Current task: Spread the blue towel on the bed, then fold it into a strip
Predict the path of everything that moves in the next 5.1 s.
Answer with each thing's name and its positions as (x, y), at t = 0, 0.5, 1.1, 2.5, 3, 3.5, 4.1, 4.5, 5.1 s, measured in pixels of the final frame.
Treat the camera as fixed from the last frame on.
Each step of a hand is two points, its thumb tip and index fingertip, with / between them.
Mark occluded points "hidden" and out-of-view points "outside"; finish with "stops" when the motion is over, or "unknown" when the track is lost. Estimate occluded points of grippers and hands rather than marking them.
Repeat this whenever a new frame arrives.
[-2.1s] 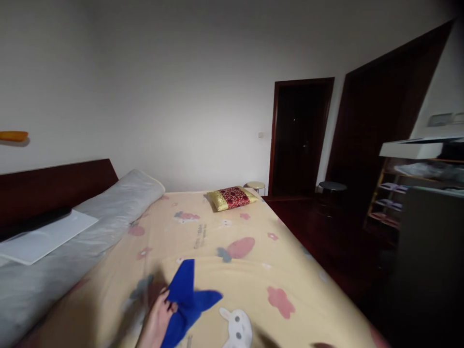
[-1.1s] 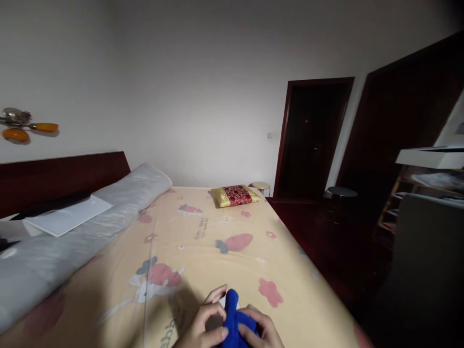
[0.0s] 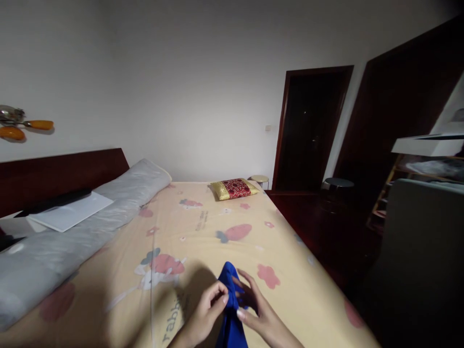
blue towel: (231, 309) (234, 330) (233, 295) (230, 309) (230, 307) outside (230, 212) (226, 252) (232, 293)
left hand: (229, 294)/(226, 302) (232, 297)/(230, 306) (193, 286)/(194, 269) (168, 304)/(160, 310) (118, 307)/(121, 305) unknown
right hand: (239, 311)/(235, 270) (247, 324)/(227, 286) (283, 274)/(274, 270) (299, 306)/(299, 311) (330, 303)/(331, 309) (341, 332)/(342, 342) (313, 201)/(314, 198) (301, 265)/(302, 264) (327, 341)/(328, 344)

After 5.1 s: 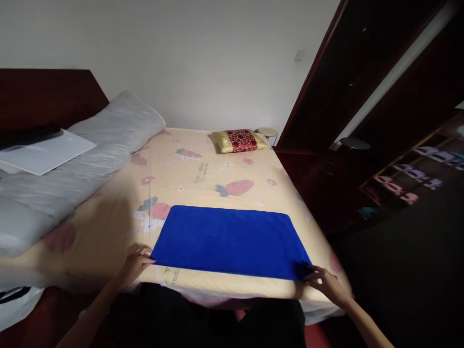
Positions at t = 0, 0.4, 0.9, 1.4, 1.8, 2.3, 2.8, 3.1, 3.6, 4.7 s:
left hand: (149, 262)/(154, 265) (176, 246)/(180, 231) (172, 253)/(176, 238) (170, 255)/(175, 239) (169, 257)/(174, 240) (171, 255)/(175, 239) stops
right hand: (308, 279)/(307, 280) (281, 255)/(282, 244) (285, 266)/(286, 251) (287, 267)/(288, 250) stops

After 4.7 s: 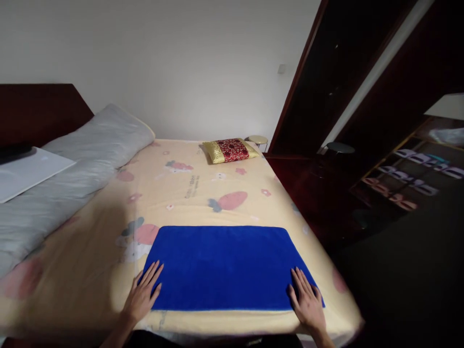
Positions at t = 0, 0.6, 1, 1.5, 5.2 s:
left hand: (160, 283)/(164, 266) (159, 284)/(163, 265) (158, 284)/(163, 266) (217, 252)/(222, 238) (219, 224)/(217, 224)
right hand: (289, 286)/(291, 269) (290, 287)/(292, 270) (291, 287)/(292, 271) (224, 254)/(222, 241) unknown

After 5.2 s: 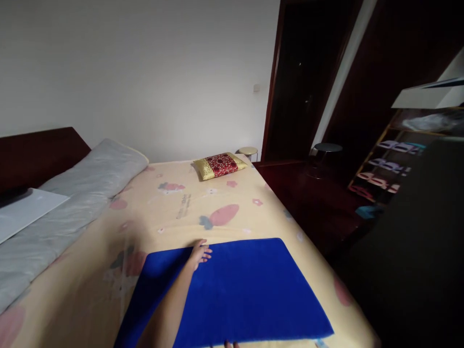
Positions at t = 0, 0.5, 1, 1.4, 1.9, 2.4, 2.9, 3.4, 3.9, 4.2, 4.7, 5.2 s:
blue towel: (221, 290) (220, 292) (210, 291) outside outside outside outside outside outside (196, 302) (210, 297) (214, 290)
left hand: (209, 243)/(208, 244) (218, 247)/(215, 249) (194, 226)/(191, 230) (122, 296)/(129, 274) outside/(108, 341) outside outside outside outside (118, 266)/(126, 257) (169, 345)/(170, 345) outside/(173, 346)

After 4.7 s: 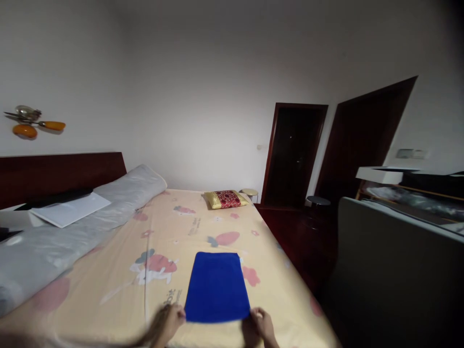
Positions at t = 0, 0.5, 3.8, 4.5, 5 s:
blue towel: (218, 286) (217, 293) stops
left hand: (184, 319)/(186, 318) (177, 337)/(181, 333) (204, 310)/(212, 295) (214, 279)/(218, 266) (204, 269)/(206, 258)
right hand: (249, 299)/(253, 310) (254, 324)/(255, 335) (222, 310)/(223, 296) (218, 280)/(217, 267) (233, 271)/(237, 263)

